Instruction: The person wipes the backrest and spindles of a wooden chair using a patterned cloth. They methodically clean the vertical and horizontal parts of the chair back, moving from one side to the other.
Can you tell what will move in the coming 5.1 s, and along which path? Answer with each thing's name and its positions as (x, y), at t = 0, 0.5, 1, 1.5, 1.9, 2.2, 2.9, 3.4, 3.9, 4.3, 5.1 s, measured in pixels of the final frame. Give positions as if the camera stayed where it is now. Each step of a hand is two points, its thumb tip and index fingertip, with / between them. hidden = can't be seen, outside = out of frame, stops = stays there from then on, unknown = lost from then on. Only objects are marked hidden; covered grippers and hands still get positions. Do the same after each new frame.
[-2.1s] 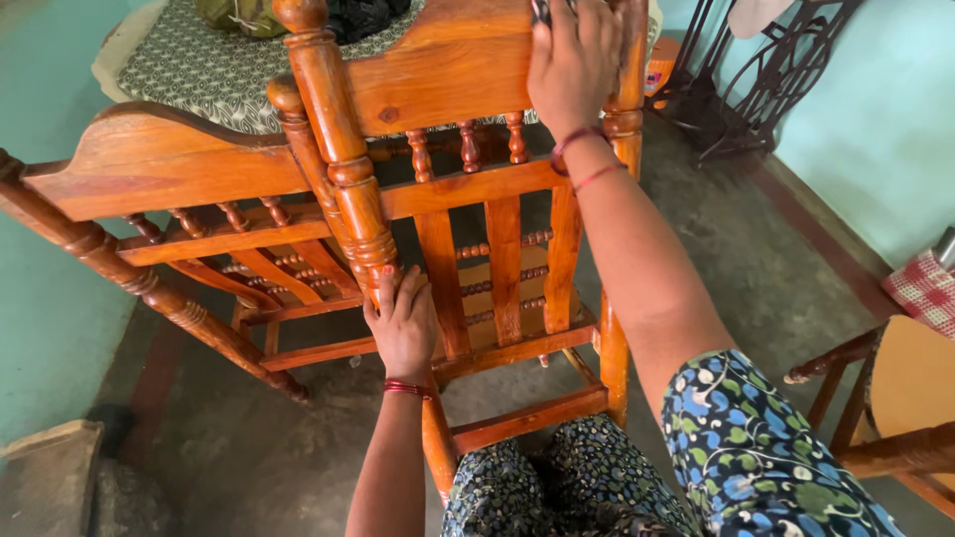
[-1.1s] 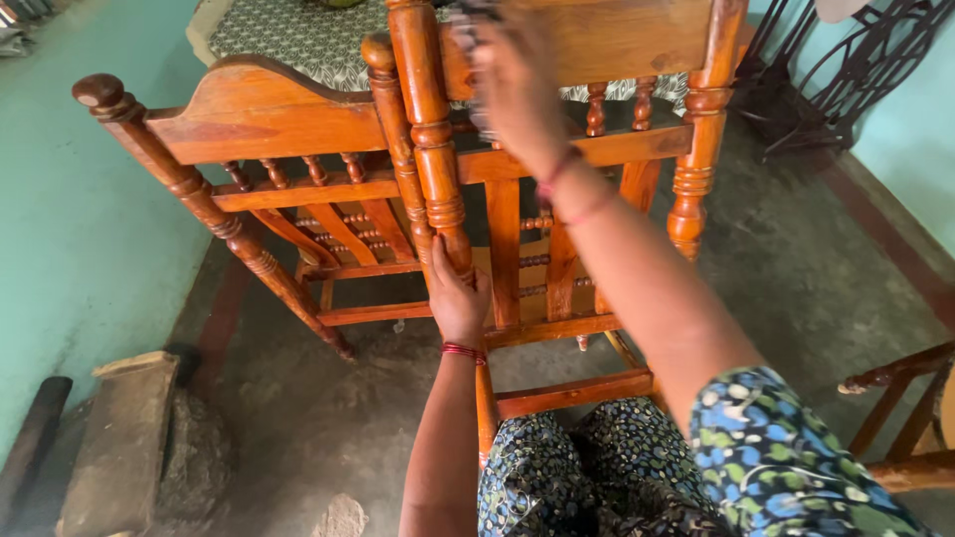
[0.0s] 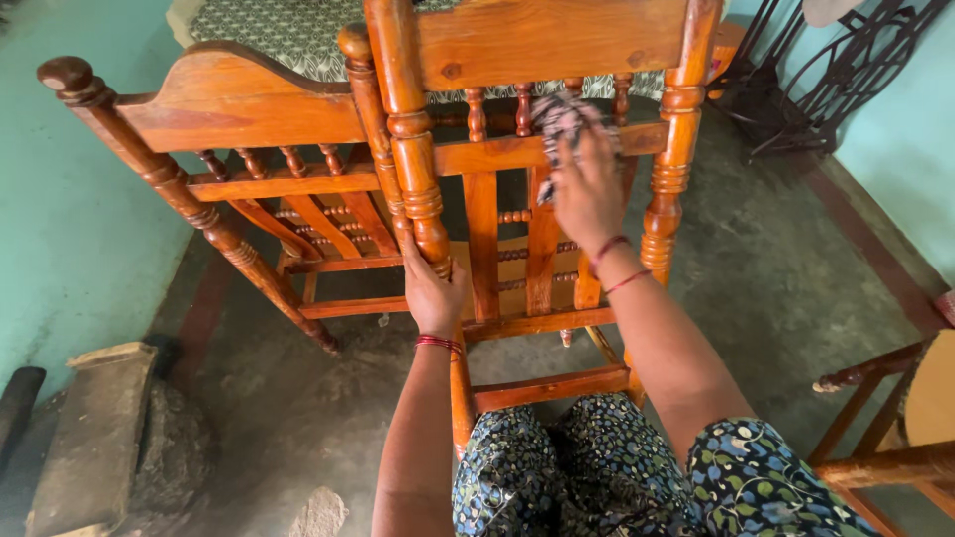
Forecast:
black and pink patterned cloth: (569, 127) (579, 102) (579, 67) (631, 48) (513, 16) (628, 7) (675, 127) (650, 252) outside (690, 5) (683, 113)
left hand: (456, 261)/(402, 231) (455, 261)/(404, 230) (460, 264)/(408, 232) (458, 265)/(407, 233) (457, 263)/(407, 232) (458, 263)/(408, 233) (455, 264)/(404, 230) (457, 266)/(401, 230) (516, 202)/(475, 127) (512, 190)/(478, 129) (509, 203)/(471, 133)
right hand: (558, 170)/(561, 133) (580, 126)/(575, 105) (576, 109)/(565, 63) (621, 83)/(633, 38) (444, 54)/(427, 7) outside (660, 158)/(682, 123) (655, 268)/(662, 236) (719, 4)/outside outside (677, 73)/(718, 24)

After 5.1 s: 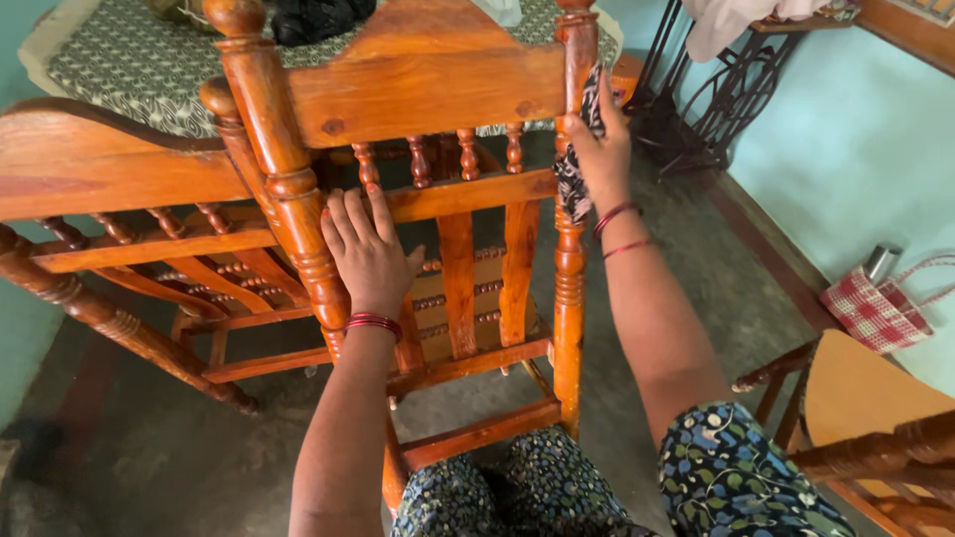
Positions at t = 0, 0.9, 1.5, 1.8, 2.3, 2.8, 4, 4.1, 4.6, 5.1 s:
black and pink patterned cloth: (580, 152) (584, 266) (521, 191) (513, 255) (516, 350) (513, 241) (449, 288) (451, 303) (426, 260) (425, 267)
left hand: (422, 250)/(371, 185) (412, 281)/(382, 188) (409, 283)/(379, 191) (407, 282)/(377, 191) (412, 284)/(381, 192) (407, 286)/(379, 192) (404, 284)/(374, 188) stops
right hand: (570, 115)/(600, 70) (552, 286)/(586, 262) (513, 210)/(509, 174) (501, 277)/(524, 241) (527, 365)/(515, 339) (495, 257)/(487, 242) (448, 316)/(446, 286) (457, 328)/(449, 304) (430, 283)/(424, 259) (425, 290)/(417, 271)

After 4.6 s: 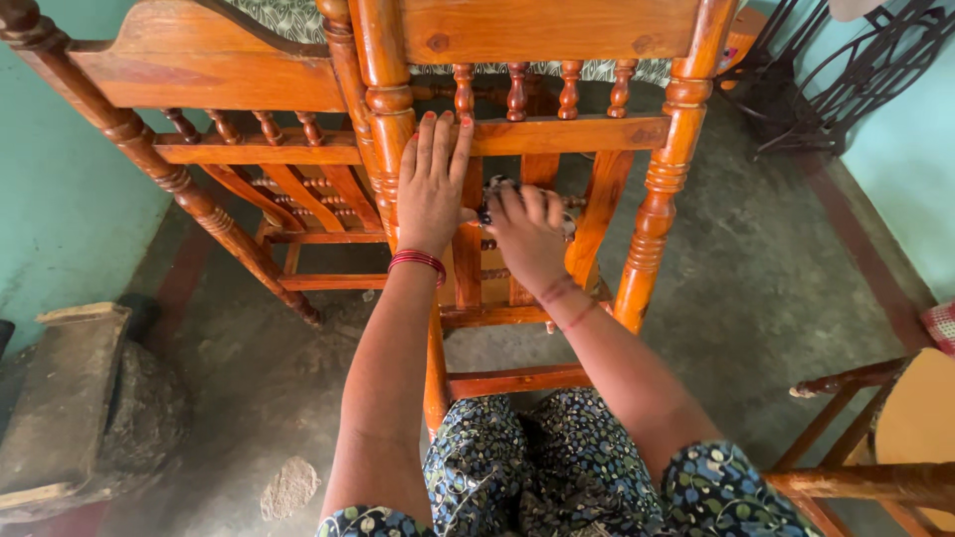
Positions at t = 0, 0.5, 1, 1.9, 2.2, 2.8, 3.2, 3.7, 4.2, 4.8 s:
black and pink patterned cloth: (503, 200) (499, 208) (486, 240) (552, 237) (553, 243) (538, 276) (536, 276) (491, 282) (478, 285) (494, 322)
right hand: (502, 225)/(501, 198) (495, 231)/(491, 210) (492, 249)/(492, 243) (554, 250)/(554, 239) (557, 255)/(557, 249) (548, 278)/(545, 274) (542, 283)/(543, 267) (500, 301)/(495, 276) (492, 284)/(489, 275) (491, 329)/(486, 309)

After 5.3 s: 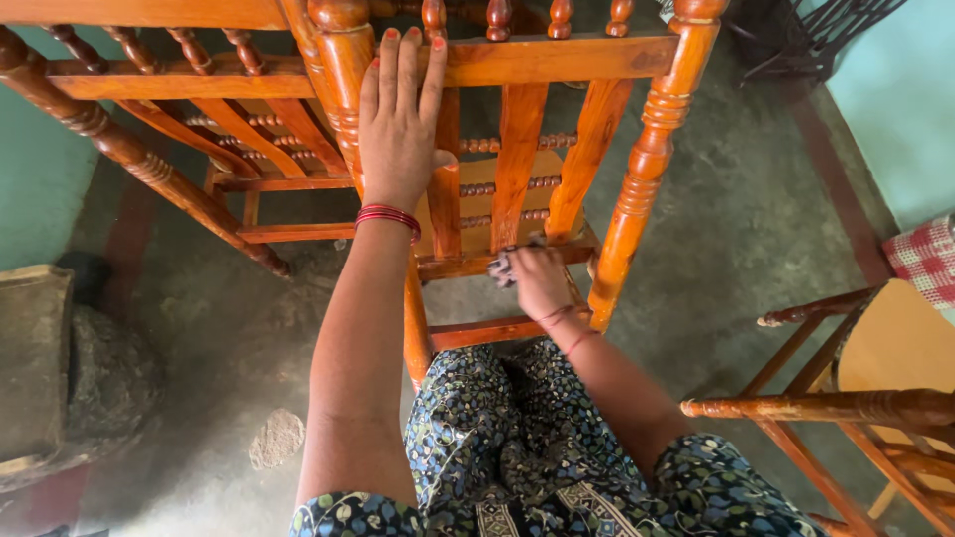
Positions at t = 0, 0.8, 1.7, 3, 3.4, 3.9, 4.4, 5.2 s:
black and pink patterned cloth: (509, 264) (520, 257) (554, 256) (560, 308) (453, 323) (499, 287) (469, 266) (480, 272)
left hand: (448, 160)/(434, 39) (448, 163)/(436, 40) (453, 163)/(439, 39) (445, 170)/(424, 96) (426, 229)/(388, 204) (425, 241)/(405, 218) stops
right hand: (518, 271)/(512, 255) (526, 270)/(525, 257) (552, 264)/(555, 250) (556, 321)/(549, 304) (448, 340)/(446, 324) (504, 291)/(498, 277) (473, 273)/(466, 261) (492, 273)/(484, 261)

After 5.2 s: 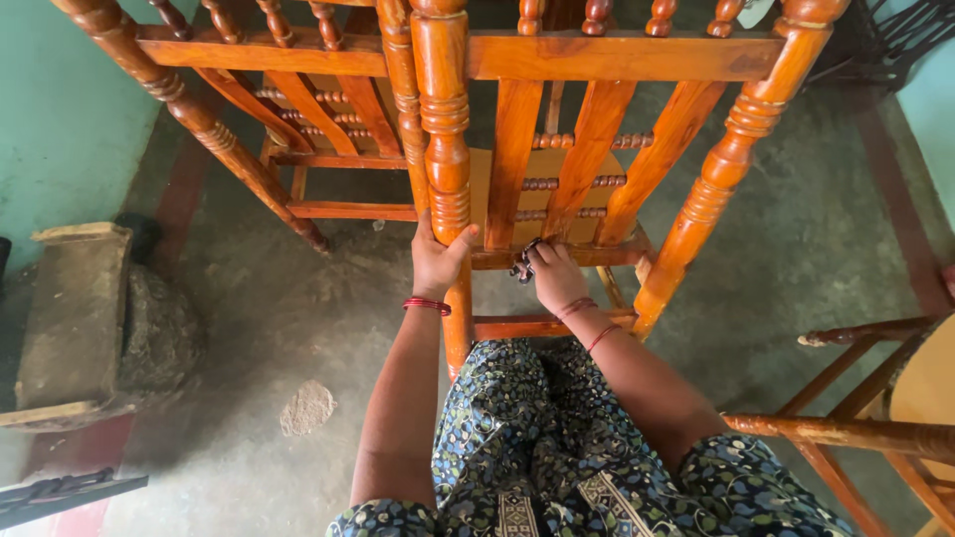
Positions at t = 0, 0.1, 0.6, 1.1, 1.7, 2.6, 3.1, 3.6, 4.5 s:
black and pink patterned cloth: (525, 263) (521, 265) (505, 157) (495, 140) (681, 69) (512, 114) (482, 181) (510, 150) (474, 199)
right hand: (537, 266)/(530, 252) (536, 258)/(528, 243) (494, 184)/(494, 142) (514, 164)/(492, 143) (695, 82)/(678, 50) (521, 135)/(511, 100) (469, 155)/(489, 132) (517, 104)/(521, 99) (464, 150)/(499, 79)

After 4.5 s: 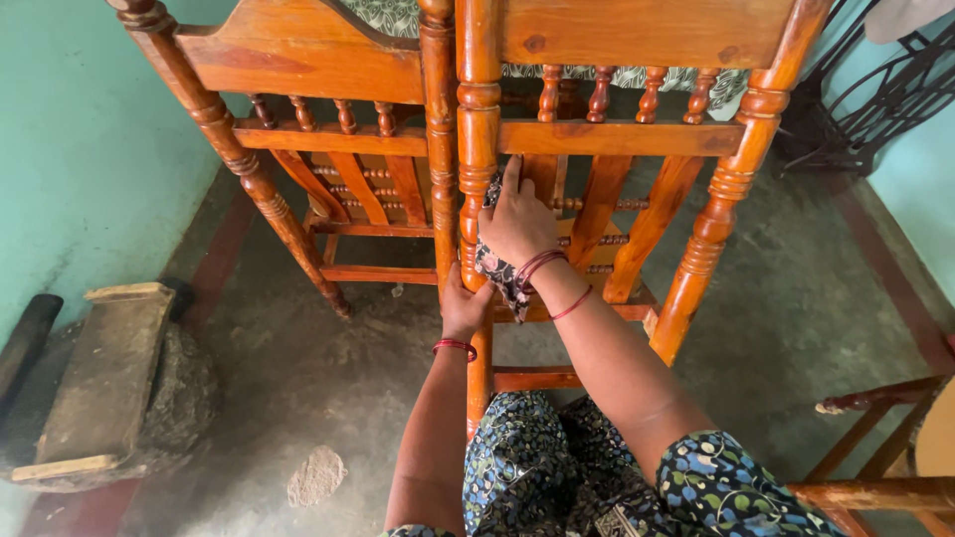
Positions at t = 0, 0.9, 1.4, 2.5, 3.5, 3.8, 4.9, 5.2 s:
black and pink patterned cloth: (500, 254) (577, 126) (752, 113) (747, 76) (805, 5) (779, 33) (734, 150) (717, 210)
left hand: (492, 282)/(475, 266) (494, 274)/(471, 257) (488, 236)/(443, 208) (547, 162)/(514, 112) stops
right hand: (492, 213)/(522, 157) (570, 160)/(542, 144) (741, 138)/(748, 101) (743, 107)/(769, 60) outside (777, 51)/outside (718, 173)/(756, 128) (660, 241)/(672, 208)

